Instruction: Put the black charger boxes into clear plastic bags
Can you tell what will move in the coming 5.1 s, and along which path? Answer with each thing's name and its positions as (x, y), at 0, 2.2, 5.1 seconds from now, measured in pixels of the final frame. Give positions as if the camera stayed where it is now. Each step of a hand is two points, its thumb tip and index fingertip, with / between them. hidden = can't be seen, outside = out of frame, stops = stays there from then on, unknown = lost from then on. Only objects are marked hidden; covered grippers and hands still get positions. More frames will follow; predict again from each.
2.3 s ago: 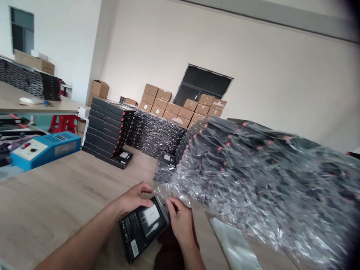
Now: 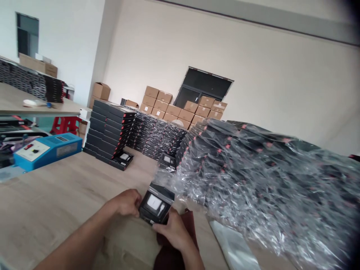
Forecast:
black charger box: (156, 205) (169, 158) (169, 158)
clear plastic bag: (160, 194) (168, 160) (168, 160)
dark red cloth: (173, 244) (173, 244) (129, 213)
left hand: (141, 215)/(143, 206) (144, 159)/(136, 157) unknown
right hand: (156, 218)/(158, 204) (139, 219)/(136, 224) (135, 199)/(150, 180)

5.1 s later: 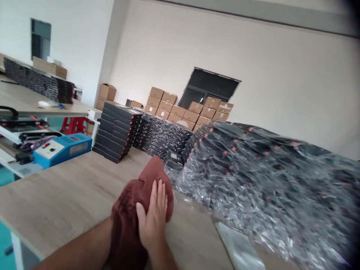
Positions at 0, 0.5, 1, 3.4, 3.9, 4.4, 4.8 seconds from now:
black charger box: hidden hidden hidden (139, 190) (133, 186) (160, 220) (150, 226)
clear plastic bag: hidden hidden hidden (234, 246) (205, 225) (186, 211) (175, 203)
dark red cloth: (138, 210) (140, 204) (158, 210) (201, 247) stops
right hand: (143, 197)/(157, 180) (156, 185)/(167, 177) (173, 200)/(179, 192) unknown

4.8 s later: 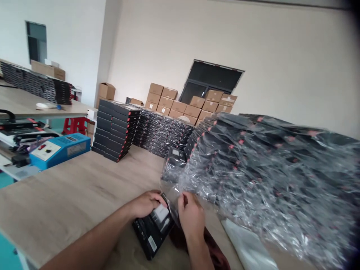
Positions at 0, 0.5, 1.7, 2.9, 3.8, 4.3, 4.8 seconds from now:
black charger box: (154, 227) (152, 229) (154, 223) (151, 240) (146, 243) (148, 248) (142, 234)
clear plastic bag: (179, 201) (170, 204) (174, 201) (176, 193) (175, 191) (171, 194) (170, 193)
left hand: (162, 202)/(167, 203) (165, 210)/(164, 210) (163, 204)/(158, 206) (159, 222)/(165, 205) (156, 231)/(165, 209) (158, 235)/(173, 212) (153, 215)/(157, 198)
right hand: (183, 195)/(181, 195) (176, 200)/(176, 199) (173, 205)/(176, 201) (177, 204)/(174, 205) (182, 202)/(181, 204) (175, 205)/(173, 207) (175, 204)/(173, 206)

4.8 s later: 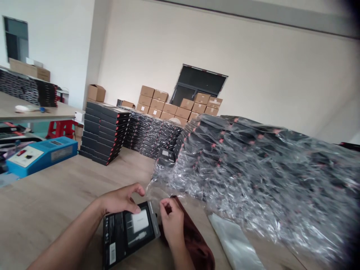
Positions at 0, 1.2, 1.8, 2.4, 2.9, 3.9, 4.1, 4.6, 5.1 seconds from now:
black charger box: (130, 233) (137, 225) (140, 220) (141, 215) (140, 217) (140, 235) (136, 219) (134, 224) (139, 236)
clear plastic bag: (157, 192) (162, 190) (161, 190) (162, 190) (162, 191) (171, 194) (173, 191) (183, 200) (178, 198)
left hand: (141, 214)/(145, 198) (143, 202)/(151, 193) (144, 196)/(150, 189) (146, 192)/(152, 183) (144, 193)/(148, 185) (146, 213)/(158, 203) (147, 199)/(158, 189) (141, 201)/(153, 188) (146, 221)/(152, 203)
right hand: (162, 203)/(161, 205) (162, 203)/(162, 205) (167, 201)/(168, 204) (165, 208)/(163, 207) (167, 203)/(165, 203) (182, 196)/(181, 197) (175, 197)/(174, 199) (202, 202)/(201, 199) (167, 203)/(165, 203)

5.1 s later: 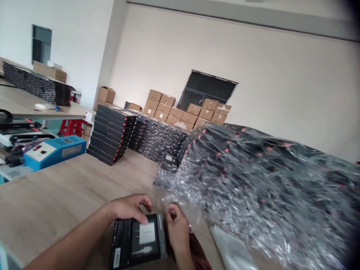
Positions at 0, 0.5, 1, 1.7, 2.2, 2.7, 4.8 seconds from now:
black charger box: (138, 241) (141, 234) (144, 233) (142, 226) (141, 230) (144, 221) (154, 209)
clear plastic bag: (179, 206) (174, 200) (174, 204) (172, 198) (170, 197) (168, 191) (159, 195)
left hand: (145, 227)/(152, 209) (148, 214)/(158, 198) (148, 208)/(157, 200) (148, 204)/(156, 196) (148, 208)/(155, 201) (150, 198)/(154, 190) (140, 224)/(146, 212)
right hand: (167, 210)/(166, 210) (165, 211)/(162, 207) (172, 210)/(170, 217) (174, 205)/(172, 203) (171, 208)/(171, 214) (171, 210)/(171, 212) unknown

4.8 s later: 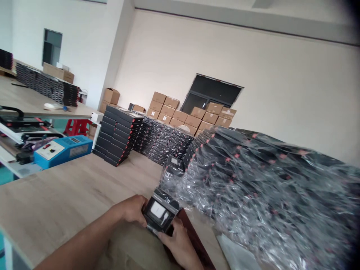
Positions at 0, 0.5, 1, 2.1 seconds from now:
black charger box: (160, 213) (182, 218) (174, 201) (181, 161)
clear plastic bag: (165, 198) (179, 220) (173, 205) (179, 164)
left hand: (146, 228)/(152, 215) (155, 235)/(156, 221) (166, 223)/(166, 203) (171, 141)/(166, 140)

